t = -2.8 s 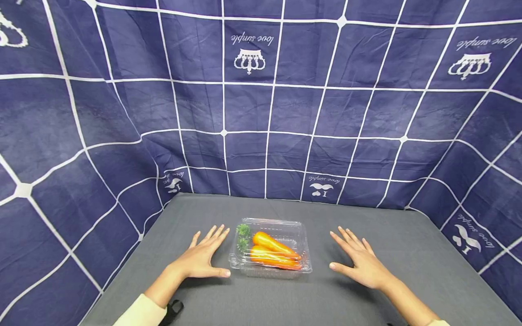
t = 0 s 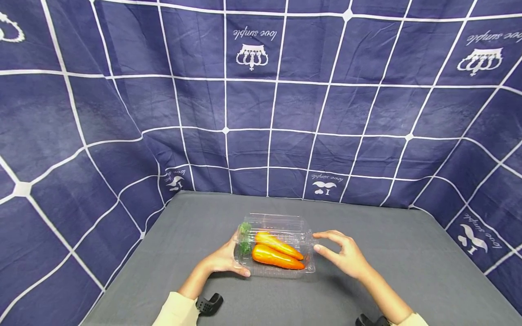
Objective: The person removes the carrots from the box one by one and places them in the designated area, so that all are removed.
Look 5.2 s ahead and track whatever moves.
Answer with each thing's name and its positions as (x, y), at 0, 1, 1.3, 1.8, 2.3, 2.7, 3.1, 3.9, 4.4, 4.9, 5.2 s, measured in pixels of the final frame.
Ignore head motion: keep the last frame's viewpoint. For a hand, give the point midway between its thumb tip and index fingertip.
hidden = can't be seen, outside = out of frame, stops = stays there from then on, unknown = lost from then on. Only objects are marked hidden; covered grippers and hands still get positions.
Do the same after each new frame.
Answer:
clear plastic clamshell box: (275, 245) (274, 238) (274, 234) (275, 232) (275, 231) (275, 234) stops
right hand: (313, 246) (312, 205) (310, 201) (305, 208) (305, 216) (304, 218) (304, 221) (302, 219) (279, 223) (268, 234) (266, 239)

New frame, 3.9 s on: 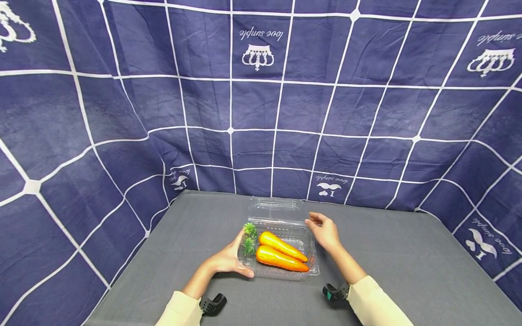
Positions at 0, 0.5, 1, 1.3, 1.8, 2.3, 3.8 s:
orange carrot with green top: (281, 245) (281, 245) (281, 245) (281, 245) (279, 244) (279, 245) (297, 229)
right hand: (306, 220) (284, 224) (272, 234) (270, 240) (269, 244) (269, 245) (292, 219)

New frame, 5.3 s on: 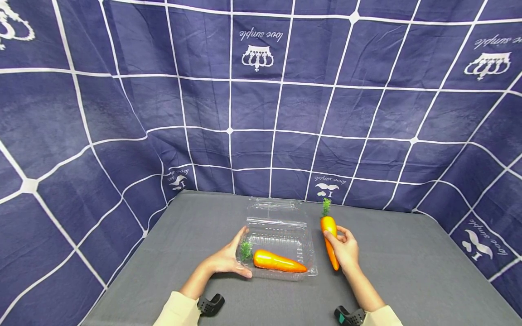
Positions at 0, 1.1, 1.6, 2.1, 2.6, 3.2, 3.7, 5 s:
right hand: (330, 232) (330, 239) (329, 240) (329, 242) (331, 234) (309, 226) (283, 233) (265, 263)

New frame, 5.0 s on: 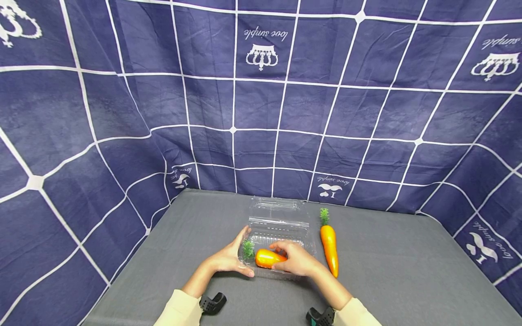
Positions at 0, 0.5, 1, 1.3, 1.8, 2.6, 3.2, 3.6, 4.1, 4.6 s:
orange carrot with green top: (280, 262) (280, 262) (280, 261) (279, 257) (282, 246) (291, 236) (310, 233) (323, 234) (339, 237) (354, 240)
right hand: (268, 262) (269, 265) (268, 265) (268, 259) (273, 244) (285, 232) (305, 227) (319, 229) (336, 232) (352, 234)

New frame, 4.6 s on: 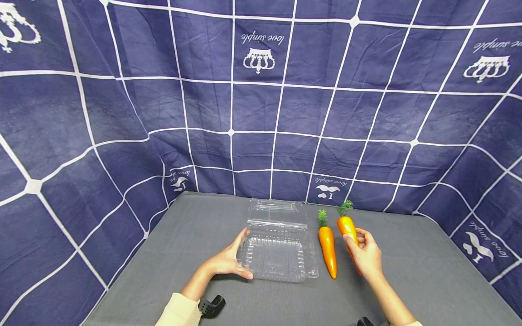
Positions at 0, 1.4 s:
orange carrot with green top: (352, 241) (376, 249)
right hand: (350, 235) (377, 242)

